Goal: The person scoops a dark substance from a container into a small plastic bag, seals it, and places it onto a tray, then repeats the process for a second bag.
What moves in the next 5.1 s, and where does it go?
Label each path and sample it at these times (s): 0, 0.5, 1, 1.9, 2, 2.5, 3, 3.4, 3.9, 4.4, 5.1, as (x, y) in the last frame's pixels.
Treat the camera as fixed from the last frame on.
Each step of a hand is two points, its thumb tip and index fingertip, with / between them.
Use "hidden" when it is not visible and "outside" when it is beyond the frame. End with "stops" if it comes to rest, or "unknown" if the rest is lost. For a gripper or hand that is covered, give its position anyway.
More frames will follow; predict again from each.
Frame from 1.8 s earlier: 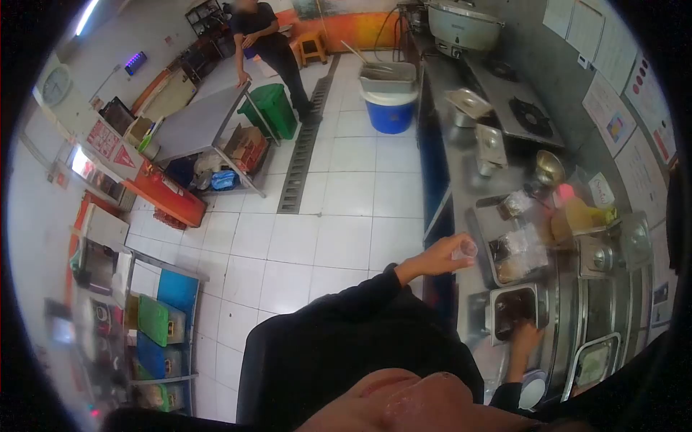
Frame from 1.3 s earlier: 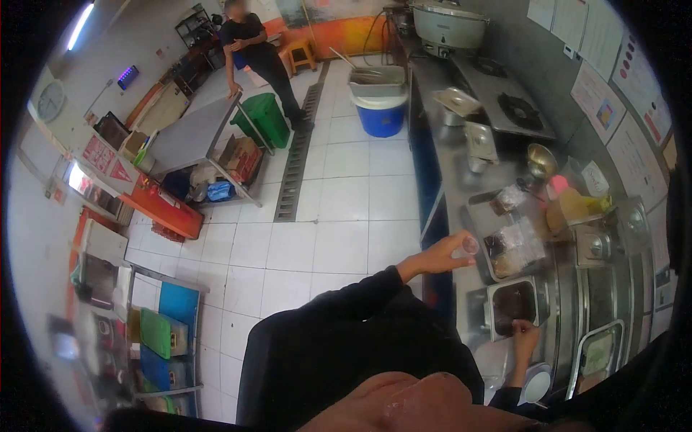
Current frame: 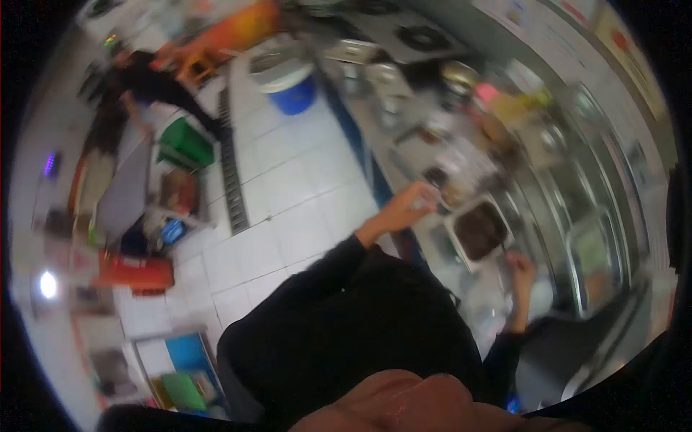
small black ladle: (498, 243) (525, 217) (528, 213) (524, 219) (526, 217) (530, 216) (470, 226) (456, 227) hidden hidden hidden
small clear plastic bag: (426, 199) (486, 209) (498, 205) (498, 207) (498, 207) (486, 202) (424, 169) (395, 176) (369, 138) (349, 123) (353, 111)
left hand: (433, 209)/(434, 193) (489, 223)/(487, 206) (501, 220)/(497, 196) (504, 221)/(501, 196) (503, 220)/(501, 197) (490, 214)/(491, 194) (415, 173)/(431, 162) (398, 176)/(391, 163) (359, 122)/(367, 125) (342, 119)/(351, 112) (350, 97)/(350, 96)
right hand: (510, 258)/(509, 256) (545, 238)/(544, 240) (552, 238)/(553, 233) (546, 247)/(549, 238) (545, 245)/(548, 238) (541, 245)/(543, 243) (476, 227)/(480, 241) (400, 178)/(394, 173) (371, 128)/(365, 127) (357, 121)/(357, 120) (361, 111)/(365, 111)

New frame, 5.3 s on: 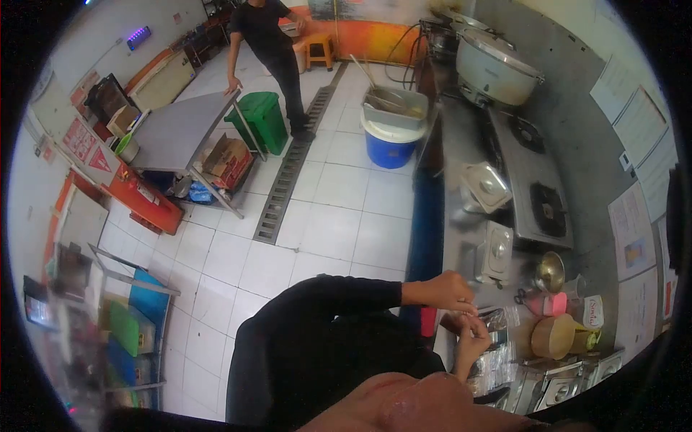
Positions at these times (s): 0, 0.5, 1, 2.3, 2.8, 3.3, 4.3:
small clear plastic bag: (458, 316) (470, 303) (468, 307) (463, 278) (465, 298) (465, 299) (464, 304)
left hand: (468, 311)/(462, 303) (471, 293)/(469, 293) (473, 303)/(472, 299) (467, 259)/(469, 260) (474, 287)/(476, 285) (473, 289)/(475, 287) (470, 293)/(472, 292)
right hand: (464, 317)/(465, 318) (486, 309)/(481, 311) (475, 306)/(478, 305) (483, 303)/(480, 301) (475, 299)/(472, 302) (475, 301)/(471, 308) (474, 308)/(471, 319)

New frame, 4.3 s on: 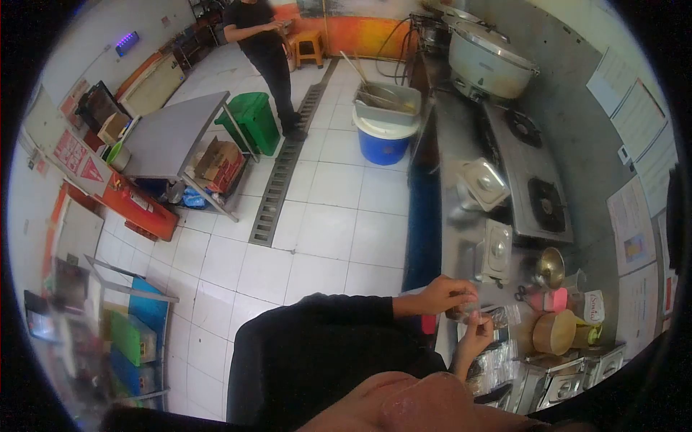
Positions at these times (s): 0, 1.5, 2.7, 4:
small clear plastic bag: (465, 309) (451, 323) (445, 331) (445, 336)
left hand: (471, 298)/(473, 297) (454, 314)/(455, 312) (452, 321)/(454, 318) (446, 330)/(444, 326)
right hand: (475, 313)/(473, 324) (461, 326)/(461, 338) (458, 332)/(457, 334) (461, 338)/(460, 339)

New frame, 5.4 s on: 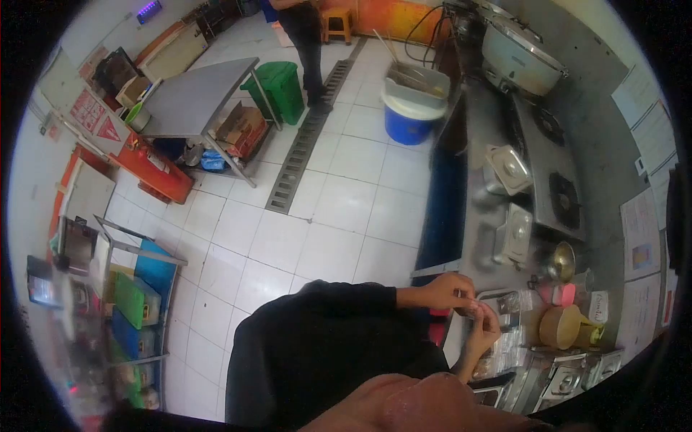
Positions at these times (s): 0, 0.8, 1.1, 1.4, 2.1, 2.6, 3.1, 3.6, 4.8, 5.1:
small clear plastic bag: (470, 309) (473, 306) (474, 303) (475, 304) (472, 307) (491, 316) (506, 310) (507, 304) (510, 311) (510, 311)
left hand: (472, 307)/(468, 304) (473, 303)/(470, 300) (473, 300)/(472, 297) (474, 301)/(472, 298) (472, 302)/(470, 299) (462, 292)/(465, 291) (366, 290)/(364, 287) (348, 290)/(345, 287) (431, 307)/(434, 305) (443, 352)/(445, 348)
right hand: (480, 307)/(480, 303) (485, 305)/(489, 297) (483, 303)/(489, 296) (483, 305)/(489, 297) (481, 310)/(487, 302) (495, 318)/(493, 316) (510, 306)/(512, 307) (517, 304)/(519, 303) (550, 354)/(552, 351) outside

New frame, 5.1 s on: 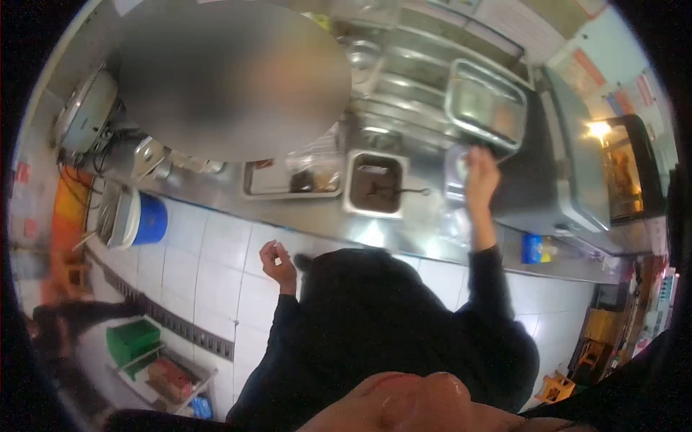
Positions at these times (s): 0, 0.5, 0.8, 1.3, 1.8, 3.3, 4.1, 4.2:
small clear plastic bag: hidden hidden (437, 192) (458, 197) (457, 216) (391, 226) (356, 217) (349, 212)
left hand: (279, 245)/(274, 242) (399, 214)/(395, 208) (429, 197)/(427, 195) (445, 203)/(437, 202) (454, 227)/(447, 224) (378, 229)/(376, 222) (344, 213)/(340, 215) (343, 207)/(338, 204)
right hand: (473, 151)/(469, 160) (471, 204)/(470, 202) (447, 183)/(443, 189) (469, 190)/(467, 185) (458, 218)/(457, 215) (404, 220)/(408, 220) (364, 202)/(367, 205) (361, 207)/(364, 211)

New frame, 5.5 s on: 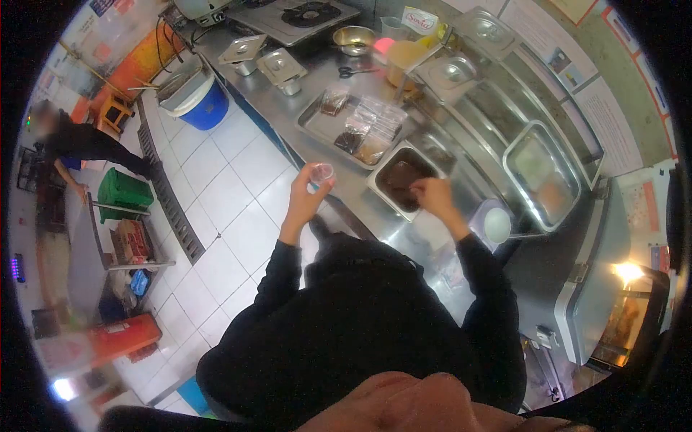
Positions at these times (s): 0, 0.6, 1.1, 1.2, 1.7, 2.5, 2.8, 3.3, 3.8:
small black ladle: (407, 188) (416, 184) (449, 170) (453, 166) (451, 160) stops
small clear plastic bag: (320, 176) (341, 172) (390, 171) (401, 170) (419, 160) (419, 157) (415, 159) (415, 160) (409, 170)
left hand: (331, 180)/(325, 169) (351, 179)/(342, 163) (397, 180)/(392, 161) (406, 181)/(401, 160) (428, 173)/(416, 150) (427, 165)/(420, 141) (426, 168)/(416, 142) (423, 170)/(416, 147) (416, 178)/(410, 161)
right hand: (415, 189)/(413, 189) (436, 193)/(433, 191) (474, 186)/(472, 183) (480, 183)/(479, 181) (481, 176)/(482, 172) (486, 180)/(482, 172) (485, 182)/(481, 173) (480, 189)/(478, 181) (473, 189)/(473, 182)

